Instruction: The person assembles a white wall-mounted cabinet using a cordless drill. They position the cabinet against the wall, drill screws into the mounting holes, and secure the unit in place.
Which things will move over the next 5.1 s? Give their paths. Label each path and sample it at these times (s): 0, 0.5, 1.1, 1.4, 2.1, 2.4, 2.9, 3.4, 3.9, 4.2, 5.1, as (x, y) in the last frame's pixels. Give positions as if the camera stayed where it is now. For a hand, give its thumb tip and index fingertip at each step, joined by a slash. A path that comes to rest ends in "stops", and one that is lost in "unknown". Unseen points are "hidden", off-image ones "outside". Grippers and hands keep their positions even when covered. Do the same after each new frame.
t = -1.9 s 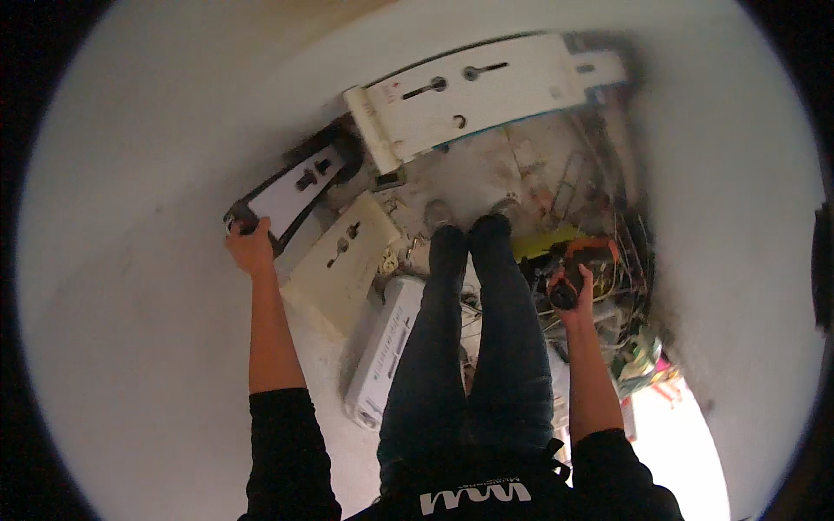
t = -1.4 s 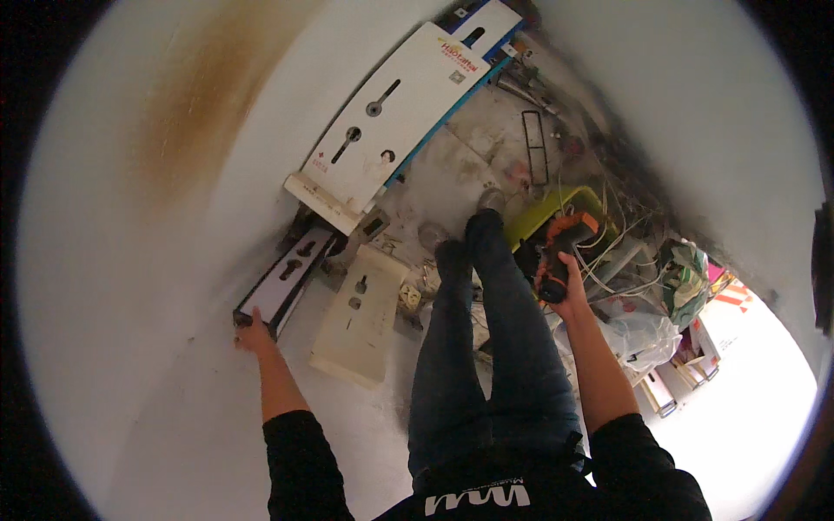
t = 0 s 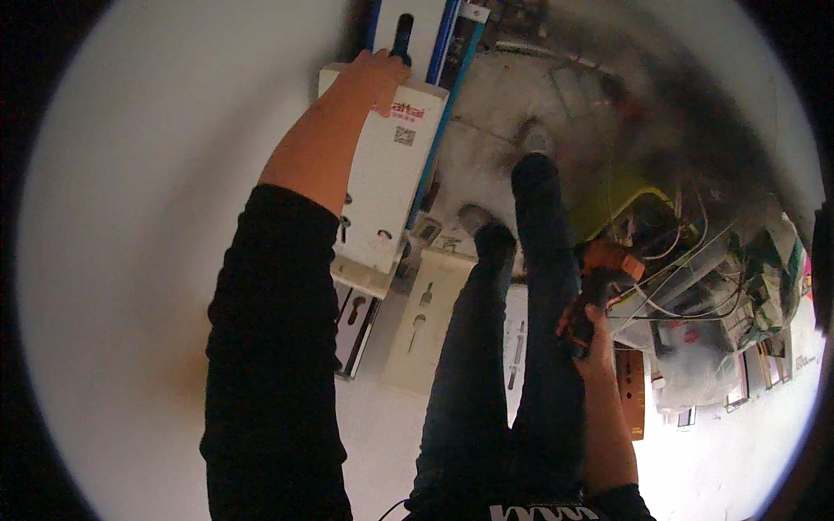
orange and black cordless drill: (597, 284) (590, 302) (570, 351) (560, 362) (601, 375) (625, 381) (631, 386) (623, 367) (626, 369) (638, 383) (565, 407)
white Haotaitai lock display stand: (378, 176) (380, 229) (370, 289) (376, 311) (370, 375) (316, 356) (319, 266) (306, 276) (300, 254) (274, 236) (369, 169)
left hand: (376, 114)/(401, 70) (374, 234)/(403, 199) (349, 353)/(355, 345) (338, 385)/(335, 373) (310, 492)/(307, 495) (289, 499)/(296, 506) (274, 411)/(285, 415) (276, 417)/(246, 420) (198, 354)/(170, 323) (203, 407)/(165, 375) (343, 308)/(319, 304)
right hand: (590, 307)/(575, 306) (581, 314)/(569, 315) (562, 357)/(557, 351) (552, 369)/(550, 363) (589, 385)/(586, 374) (615, 390)/(609, 376) (622, 390)/(614, 385) (614, 377)/(608, 362) (617, 376)/(610, 365) (630, 390)/(621, 382) (553, 433)/(558, 400)

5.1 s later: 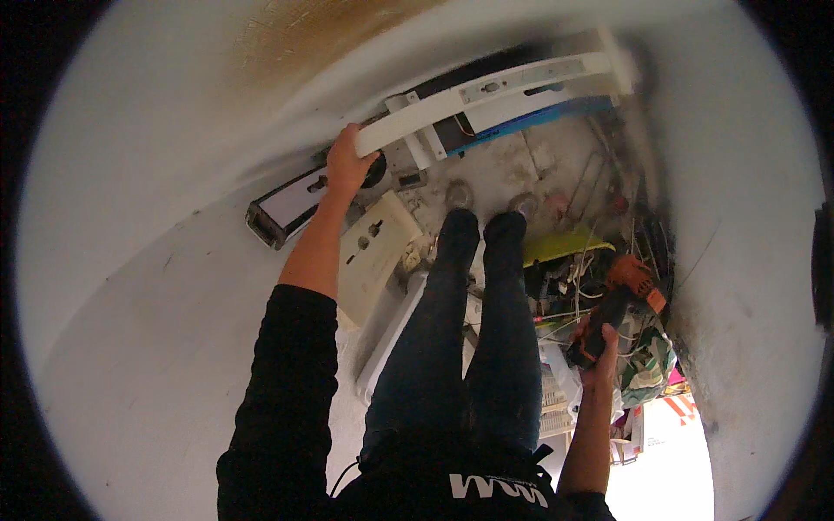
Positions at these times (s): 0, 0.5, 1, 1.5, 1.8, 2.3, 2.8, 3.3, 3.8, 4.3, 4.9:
orange and black cordless drill: (618, 302) (612, 292) (610, 251) (612, 221) (610, 213) (610, 214) (631, 151) (612, 109) (609, 103) (606, 99) (606, 87)
left hand: (376, 154)/(360, 129) (374, 168)/(365, 145) (407, 150)/(395, 127) (404, 151)/(395, 123) (406, 147)/(396, 120) (404, 147)/(394, 120) (400, 150)/(393, 125) (402, 147)/(397, 129) stops
right hand: (607, 325)/(594, 311) (576, 322)/(566, 311) (568, 266)/(578, 245) (577, 236)/(580, 209) (579, 229)/(580, 207) (578, 236)/(575, 217) (611, 163)/(608, 161) (593, 123)/(596, 120) (591, 112)/(595, 111) (588, 114)/(590, 111) (585, 85)/(582, 98)

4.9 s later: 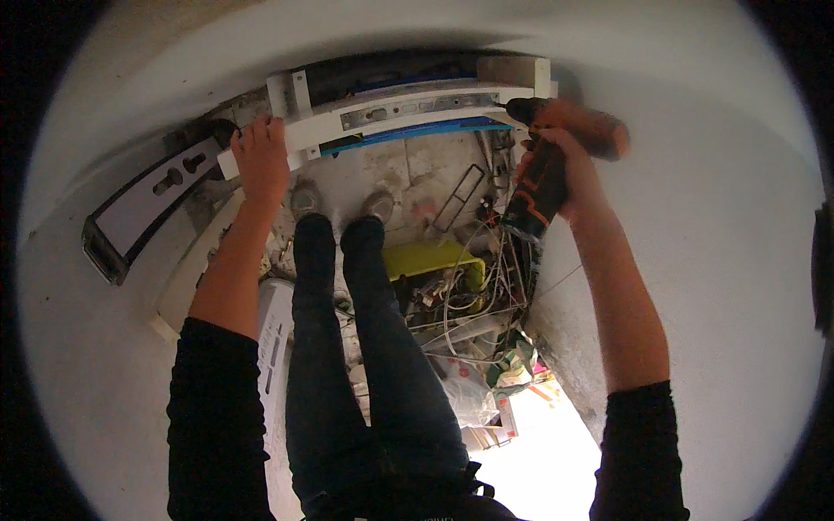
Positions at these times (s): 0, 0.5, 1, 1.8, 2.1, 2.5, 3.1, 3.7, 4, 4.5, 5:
orange and black cordless drill: (563, 141) (572, 128) (566, 124) (571, 127) (570, 129) (578, 135) (576, 135) (605, 231) (571, 252) (469, 174) (415, 152)
white Haotaitai lock display stand: (407, 111) (403, 110) (400, 108) (400, 106) (399, 105) (414, 107) (414, 107) (414, 107) (414, 107) (384, 107) (369, 107)
left hand: (274, 140)/(275, 122) (274, 140)/(275, 121) (274, 141)/(275, 121) (271, 141)/(272, 121) (275, 142)/(273, 118) (396, 131)/(393, 90) (489, 104)/(491, 94) (493, 108)/(485, 101) (431, 83)/(428, 82) (288, 86)/(274, 92) (290, 83)/(279, 91)
right hand: (542, 131)/(527, 140) (552, 142)/(547, 144) (544, 144)/(543, 143) (551, 149)/(550, 146) (549, 148)/(546, 144) (559, 153)/(550, 147) (562, 155)/(559, 154) (594, 242)/(582, 228) (562, 268)/(545, 257) (443, 211)/(443, 199) (395, 184)/(391, 171)

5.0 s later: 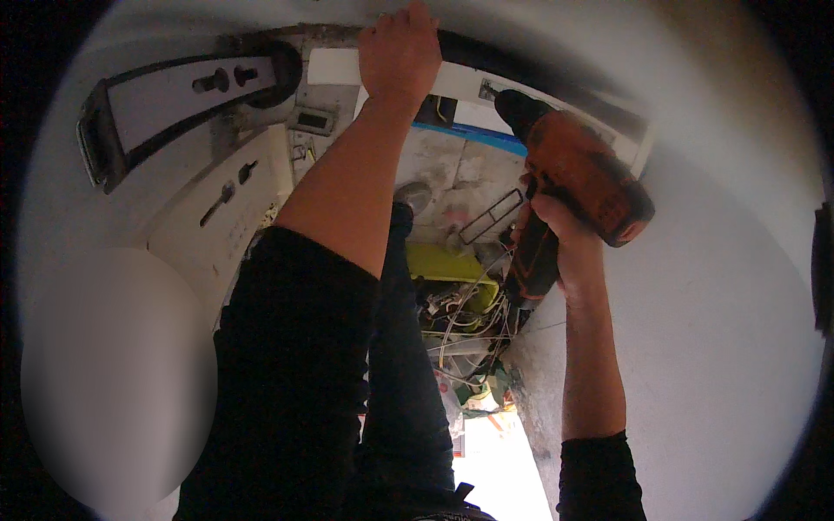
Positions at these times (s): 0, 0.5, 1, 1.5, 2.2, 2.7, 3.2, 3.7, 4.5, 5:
orange and black cordless drill: (569, 178) (571, 186) (574, 184) (578, 161) (583, 164) (586, 165) (599, 214) (552, 303) (578, 220) (576, 208)
left hand: (422, 30)/(402, 31) (439, 30)/(421, 25) (435, 43)/(418, 38) (433, 27)/(423, 26) (432, 32)/(425, 23) (444, 36)/(429, 42) (464, 83)/(477, 73) (469, 84)/(481, 71) (440, 36)/(439, 25) (437, 35)/(433, 24)
right hand: (539, 200)/(528, 182) (536, 209)/(527, 191) (533, 205)/(531, 198) (540, 184)/(541, 176) (547, 193)/(543, 183) (549, 193)/(544, 184) (560, 237)/(557, 226) (528, 316)/(522, 307) (545, 243)/(535, 220) (543, 220)/(533, 193)

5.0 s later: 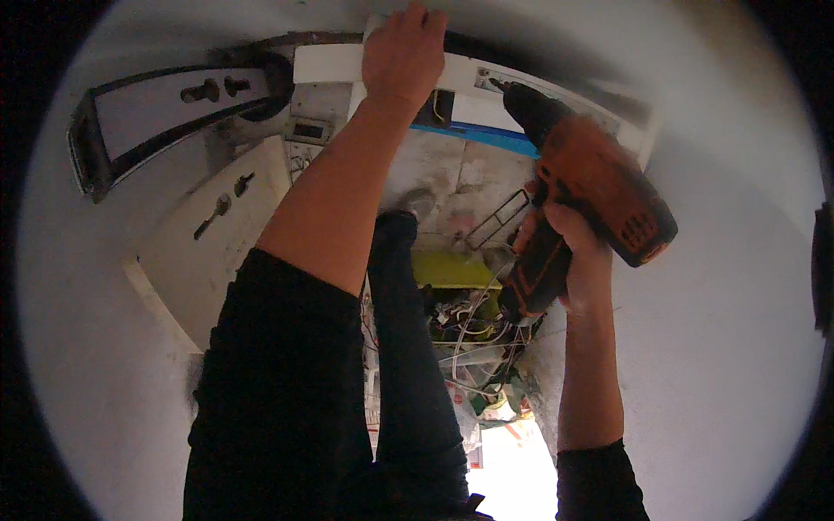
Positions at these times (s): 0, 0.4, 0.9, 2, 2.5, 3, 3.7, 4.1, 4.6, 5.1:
orange and black cordless drill: (586, 191) (586, 181) (587, 162) (602, 150) (607, 142) (607, 144) (615, 153) (604, 232) (543, 307) (541, 306)
left hand: (427, 31)/(423, 20) (426, 38)/(428, 18) (429, 39)/(426, 25) (448, 50)/(447, 33) (449, 47)/(448, 30) (445, 48)/(445, 32) (443, 47)/(448, 30) (452, 71)/(467, 52) (452, 93)/(459, 78) (450, 65)/(446, 52)
right hand: (552, 206)/(539, 181) (549, 196)/(537, 175) (545, 192)/(540, 180) (570, 180)/(563, 172) (579, 179)/(569, 164) (577, 180)/(569, 167) (583, 186)/(574, 172) (566, 255)/(559, 234) (509, 322)/(505, 316) (507, 317)/(502, 309)

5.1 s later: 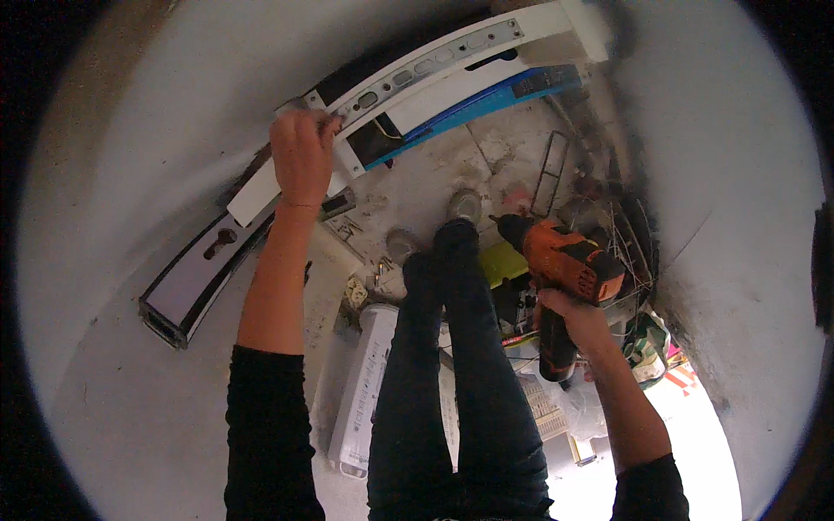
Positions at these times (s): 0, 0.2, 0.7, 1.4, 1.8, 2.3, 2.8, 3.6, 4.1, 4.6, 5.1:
orange and black cordless drill: (563, 271) (563, 263) (575, 226) (567, 290) (557, 283) (581, 264) hidden hidden hidden hidden hidden
white Haotaitai lock display stand: (410, 76) (410, 76) (410, 76) (410, 76) (410, 76) (410, 76) (419, 76) (465, 173) (722, 358) hidden hidden
left hand: (325, 115)/(312, 111) (301, 100)/(289, 104) (295, 97)/(284, 112) (260, 104)/(253, 118) (251, 98)/(245, 109) (279, 102)/(270, 113) (306, 99)/(296, 116) (322, 99)/(328, 111) unknown
right hand: (542, 295)/(539, 287) (541, 286)/(539, 280) (551, 265)/(574, 239) (544, 324)/(574, 297) (540, 314)/(561, 293) (544, 244)/(560, 228) (408, 53)/(426, 80) (504, 200)/(495, 196) (687, 480)/(701, 404) (759, 462)/(774, 411) unknown

